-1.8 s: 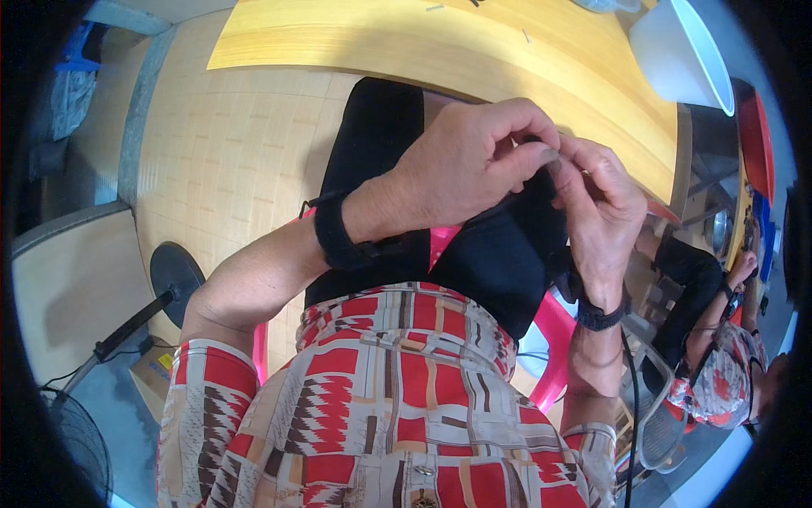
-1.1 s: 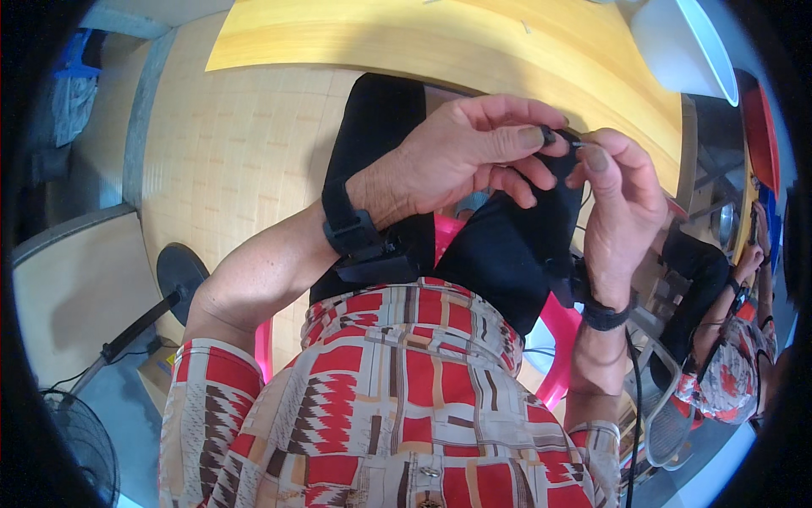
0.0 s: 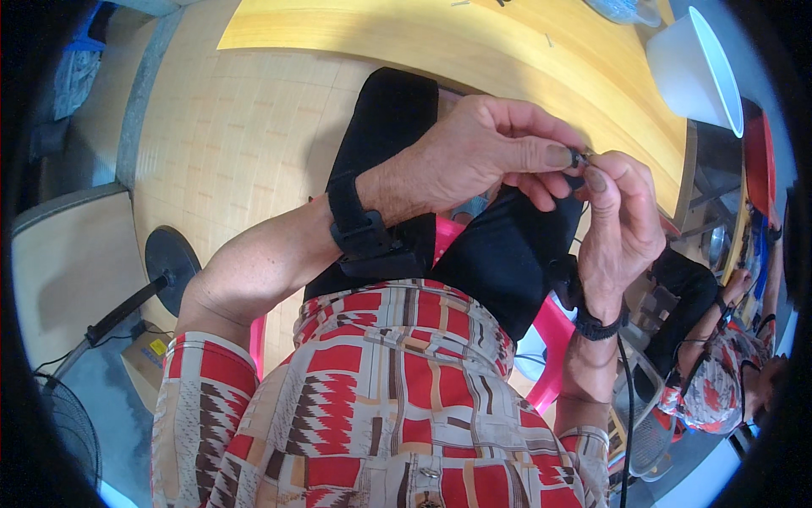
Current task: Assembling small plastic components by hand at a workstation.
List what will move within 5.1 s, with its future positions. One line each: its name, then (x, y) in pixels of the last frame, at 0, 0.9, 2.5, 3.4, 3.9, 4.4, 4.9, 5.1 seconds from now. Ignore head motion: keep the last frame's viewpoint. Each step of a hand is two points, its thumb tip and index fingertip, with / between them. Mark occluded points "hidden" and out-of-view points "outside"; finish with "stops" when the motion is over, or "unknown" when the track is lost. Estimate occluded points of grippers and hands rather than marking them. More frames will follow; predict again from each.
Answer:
small black plastic lever piece: (575, 159) (557, 111) (509, 46) (570, 129) (572, 145) (581, 150) (586, 149) (590, 157)
small metal pin: (585, 159) (561, 108) (515, 40) hidden hidden hidden (598, 151) (600, 161)
round black plastic cap: hidden outside hidden (581, 129) (582, 148) (592, 151) (616, 159) (619, 161)
left hand: (561, 151)/(576, 148) (545, 105)/(564, 99) (498, 42)/(516, 37) (556, 125)/(566, 119) (562, 143)/(569, 134) (572, 150)/(581, 139) (575, 149)/(584, 137) (578, 160)/(591, 138)
right hand: (585, 173)/(594, 162) (664, 101)/(668, 86) outside (584, 146)/(585, 114) (581, 168)/(586, 136) (587, 170)/(598, 140) (620, 181)/(618, 141) (618, 183)/(620, 144)

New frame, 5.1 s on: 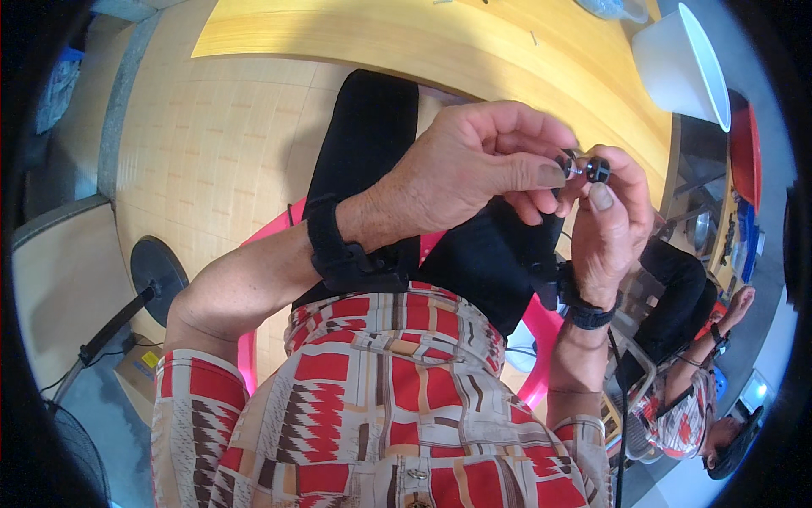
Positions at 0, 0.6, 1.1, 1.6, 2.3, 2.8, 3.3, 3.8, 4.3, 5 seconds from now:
round black plastic cap: (598, 169) (593, 179) (594, 180) (590, 178) (577, 173) (572, 172) (578, 171) (568, 168) (559, 164) (573, 174)
left hand: (553, 168)/(568, 142) (555, 178)/(568, 153) (560, 188)/(568, 160) (561, 186)/(567, 159) (551, 184)/(555, 157) (548, 185)/(554, 158) (551, 184)/(560, 156) (540, 175)/(547, 150) (535, 157)/(543, 154) (536, 148)/(547, 181)
right hand: (597, 189)/(600, 147) (576, 198)/(594, 160) (581, 202)/(597, 159) (581, 199)/(593, 158) (557, 192)/(584, 147) (555, 194)/(582, 146) (575, 188)/(587, 150) (550, 194)/(572, 142) (537, 181)/(563, 143) (556, 178)/(577, 157)

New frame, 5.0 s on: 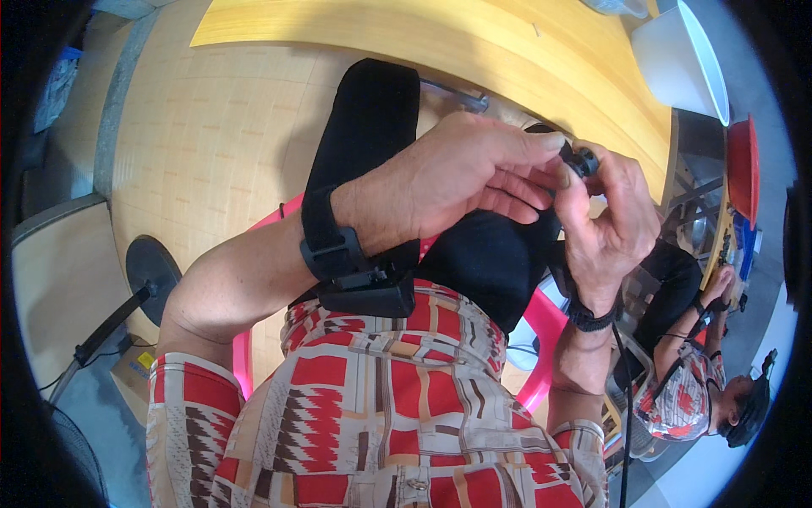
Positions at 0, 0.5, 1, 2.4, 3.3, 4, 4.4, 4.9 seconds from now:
small black plastic lever piece: (568, 152) (588, 188) (590, 178) (574, 142) (569, 155) (577, 155) (577, 157) (570, 154)
round black plastic cap: (585, 163) (598, 184) (599, 177) (590, 146) (605, 156) (598, 161) (596, 162) (586, 155)
left hand: (549, 136)/(559, 170) (560, 154)/(568, 185) (577, 156)/(575, 189) (566, 154)/(569, 129) (553, 174)/(574, 138) (565, 176)/(579, 137) (567, 176)/(578, 139) (561, 170)/(568, 137)
right hand: (567, 167)/(588, 146) (575, 185)/(596, 163) (570, 174)/(597, 160) (596, 164)/(590, 128) (611, 179)/(604, 140) (591, 179)/(601, 144) (590, 183)/(597, 145) (581, 178)/(590, 137)

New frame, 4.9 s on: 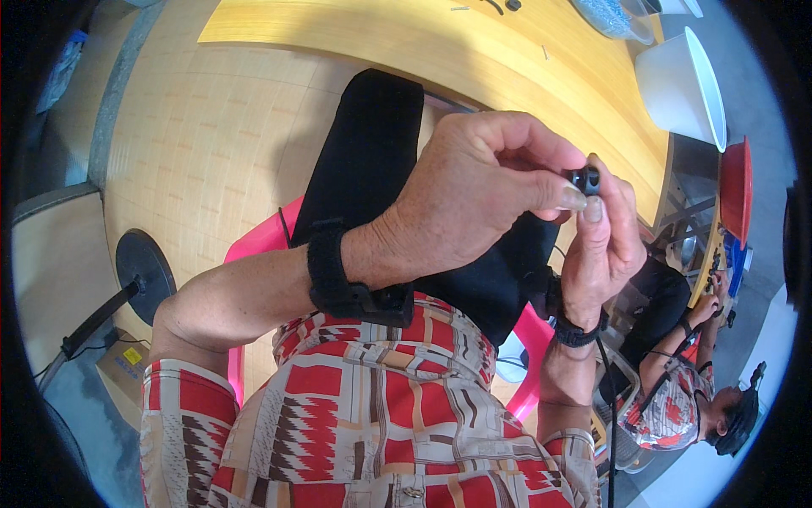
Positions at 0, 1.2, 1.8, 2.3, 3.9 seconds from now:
left hand: (566, 195)/(574, 163) (559, 187)/(560, 161) (563, 179)/(566, 159) (565, 190)/(568, 164) (558, 158)/(562, 171)
right hand: (582, 201)/(593, 163) (561, 196)/(581, 160) (574, 193)/(589, 160) (558, 202)/(591, 161) (555, 194)/(583, 164)

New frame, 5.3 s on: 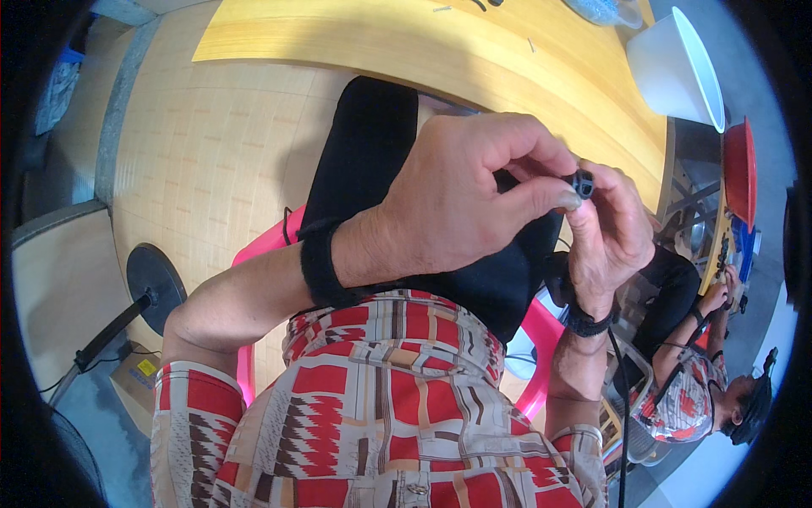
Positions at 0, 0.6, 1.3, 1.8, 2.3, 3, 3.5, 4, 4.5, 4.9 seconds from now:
small black plastic lever piece: (571, 182) (571, 179) (572, 194) (568, 171) (564, 158) (594, 197) (596, 208) (581, 209) (636, 194) hidden
round black plastic cap: (582, 184) (583, 182) (582, 196) (581, 178) (576, 160) (602, 191) (605, 204) (591, 206) (640, 190) (753, 120)
left hand: (558, 195)/(558, 164) (553, 196)/(563, 163) (553, 217)/(568, 179) (555, 188)/(567, 153) (557, 166)/(565, 149) (531, 127)/(544, 145) (532, 127)/(542, 148) (542, 144)/(549, 161) (563, 172)/(567, 188) (551, 143)/(554, 162)
right hand: (558, 193)/(583, 160) (562, 197)/(580, 157) (566, 206)/(587, 168) (565, 192)/(577, 164) (569, 182)/(585, 146) (580, 194)/(593, 173) (579, 200)/(599, 177) (564, 204)/(591, 174) (631, 195)/(633, 167) (750, 119)/(749, 112)

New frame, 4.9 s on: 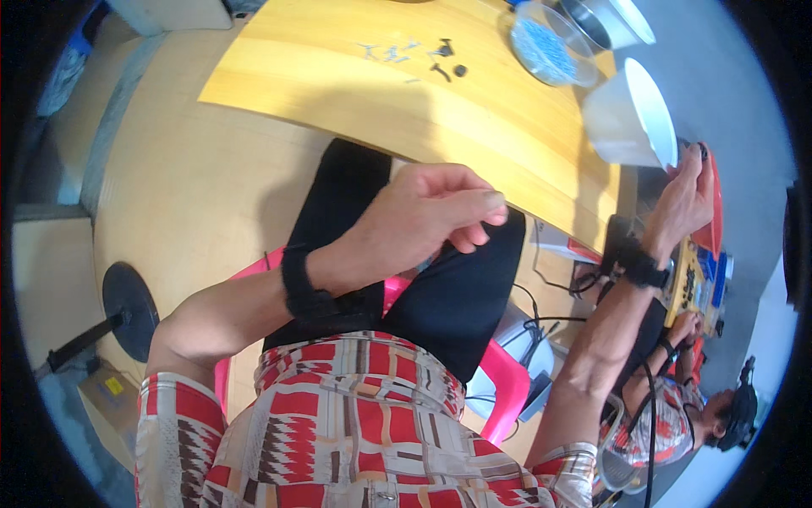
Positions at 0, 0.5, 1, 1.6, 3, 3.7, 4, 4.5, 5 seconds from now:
handful of black plastic parts: hidden hidden hidden hidden outside (483, 43) (473, 52) (484, 72) (485, 76)
left hand: (493, 197)/(498, 213) (457, 148)/(461, 162) (439, 92)/(443, 95) (441, 95)/(442, 92) (444, 101)/(445, 97) (450, 86)/(447, 79) (449, 85)/(446, 80) (471, 113)/(475, 100) (460, 108)/(460, 107)
right hand: (697, 152)/(699, 145) (571, 97)/(571, 88) (497, 80)/(506, 88) outside outside (472, 47)/(476, 34) (464, 53)/(466, 37) (479, 46)/(470, 35) (506, 53)/(488, 37)

